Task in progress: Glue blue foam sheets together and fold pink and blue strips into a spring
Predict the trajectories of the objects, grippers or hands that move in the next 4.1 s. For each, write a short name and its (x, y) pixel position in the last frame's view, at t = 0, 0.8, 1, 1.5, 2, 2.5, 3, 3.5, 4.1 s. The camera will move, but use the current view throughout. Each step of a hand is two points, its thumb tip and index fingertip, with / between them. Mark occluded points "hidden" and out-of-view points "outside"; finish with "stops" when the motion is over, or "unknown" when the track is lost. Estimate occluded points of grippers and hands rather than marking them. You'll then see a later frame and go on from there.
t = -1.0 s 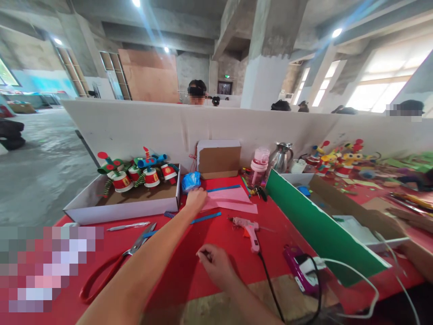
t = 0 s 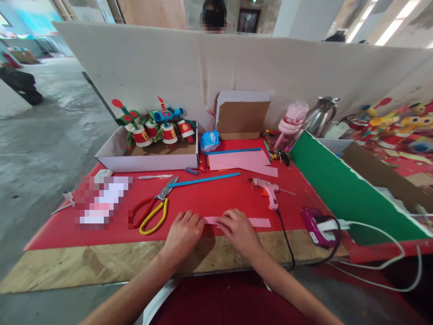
left hand: (199, 227)/(202, 225) (207, 218)/(206, 222) (206, 217)/(205, 221) (206, 217)/(204, 220) (205, 216)/(204, 220) (203, 216)/(202, 221) (204, 214)/(203, 219) (216, 229)/(220, 228) (219, 233)/(228, 223)
right hand: (217, 224)/(214, 221) (225, 218)/(227, 223) (225, 216)/(229, 222) (225, 215)/(230, 221) (226, 217)/(230, 220) (221, 219)/(226, 220) (222, 219)/(225, 220) (222, 218)/(225, 220) (247, 218)/(247, 221)

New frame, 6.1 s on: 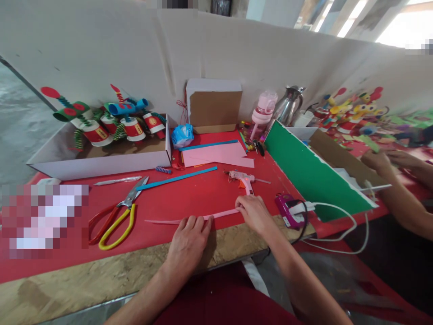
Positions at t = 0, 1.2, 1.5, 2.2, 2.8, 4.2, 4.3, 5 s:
left hand: (199, 231)/(210, 217) (200, 232)/(211, 217) (199, 232)/(211, 217) (198, 232)/(211, 217) (198, 232)/(211, 218) (196, 233)/(206, 219) (195, 232)/(205, 220) (190, 233)/(199, 221)
right hand: (239, 207)/(236, 210) (228, 214)/(231, 213) (232, 211)/(232, 213) (233, 211)/(232, 212) (240, 207)/(236, 207) (217, 248)/(216, 215) (218, 248)/(216, 214) (204, 247)/(205, 211)

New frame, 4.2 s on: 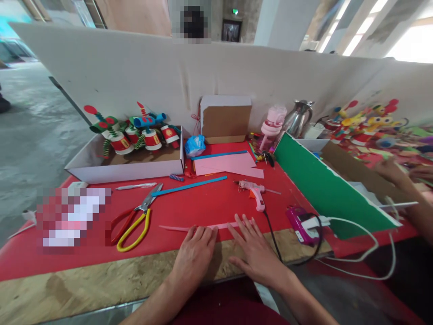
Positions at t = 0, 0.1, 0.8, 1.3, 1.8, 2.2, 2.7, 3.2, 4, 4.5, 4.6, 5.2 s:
long pink paper strip: (208, 227) (208, 227) (208, 227) (205, 227) (200, 229) (202, 228) (203, 227) (202, 228) (222, 235) (226, 237) stops
left hand: (205, 241)/(216, 228) (204, 241)/(214, 229) (200, 241)/(208, 230) (176, 231)/(188, 221) (162, 232)/(164, 237) (161, 233)/(162, 242) (160, 236)/(164, 243) (160, 238)/(165, 244) (175, 233)/(185, 233) (184, 234)/(183, 238) (184, 233)/(181, 237) (185, 232)/(185, 237)
right hand: (227, 260)/(226, 224) (227, 259)/(226, 224) (214, 257)/(215, 220) (193, 265)/(195, 221) (189, 271)/(187, 229) unknown

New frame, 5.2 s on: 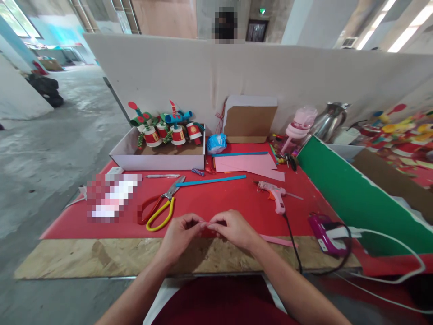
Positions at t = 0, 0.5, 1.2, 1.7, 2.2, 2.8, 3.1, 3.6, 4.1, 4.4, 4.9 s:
long pink paper strip: (248, 235) (238, 220) (238, 220) (240, 220) (239, 220) (241, 220) (241, 220) (238, 220) (229, 221) (231, 221) (227, 222)
left hand: (208, 222)/(206, 227) (203, 214)/(204, 221) (198, 217)/(199, 222) (224, 255)/(219, 219) (215, 242)/(212, 214) (231, 259)/(229, 225) (234, 261)/(230, 225) (204, 238)/(200, 214) (212, 240)/(213, 223) (208, 242)/(215, 226) (206, 244)/(214, 226)
right hand: (206, 226)/(209, 235) (232, 215)/(225, 212) (211, 250)/(210, 218) (212, 247)/(210, 218) (230, 246)/(229, 216) (229, 250)/(229, 217) (229, 250)/(229, 217) (228, 249)/(229, 216) (233, 233)/(231, 207) (214, 255)/(214, 223) (252, 241)/(250, 217)

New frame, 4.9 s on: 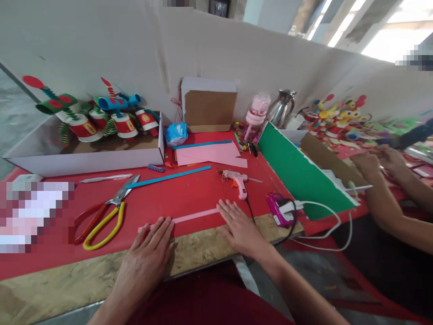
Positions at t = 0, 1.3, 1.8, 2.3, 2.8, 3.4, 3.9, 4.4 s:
long pink paper strip: (191, 217) (187, 216) (193, 214) (189, 217) (196, 215) (197, 203) (261, 196) (200, 206)
left hand: (168, 244)/(176, 223) (143, 250)/(139, 226) (179, 235)/(183, 217) (151, 246)/(151, 222) (159, 226)/(165, 218) (182, 232)/(177, 241) (179, 259)/(178, 226) (202, 278)/(208, 241)
right hand: (217, 229)/(215, 206) (220, 224)/(218, 202) (187, 243)/(186, 217) (227, 224)/(221, 206) (220, 249)/(215, 249) (200, 249)/(194, 240) (253, 193)/(246, 201) (204, 210)/(205, 222)

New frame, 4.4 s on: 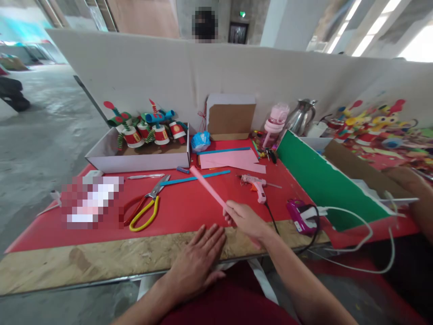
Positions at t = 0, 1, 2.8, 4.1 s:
long pink paper strip: (223, 203) (200, 186) (202, 192) (202, 192)
left hand: (223, 270)/(228, 237) (203, 197)/(203, 184) (216, 110)/(217, 100) (263, 306)/(269, 265)
right hand: (226, 207)/(226, 219) (204, 201)/(202, 189) (202, 200)/(202, 181) (305, 170)/(281, 170)

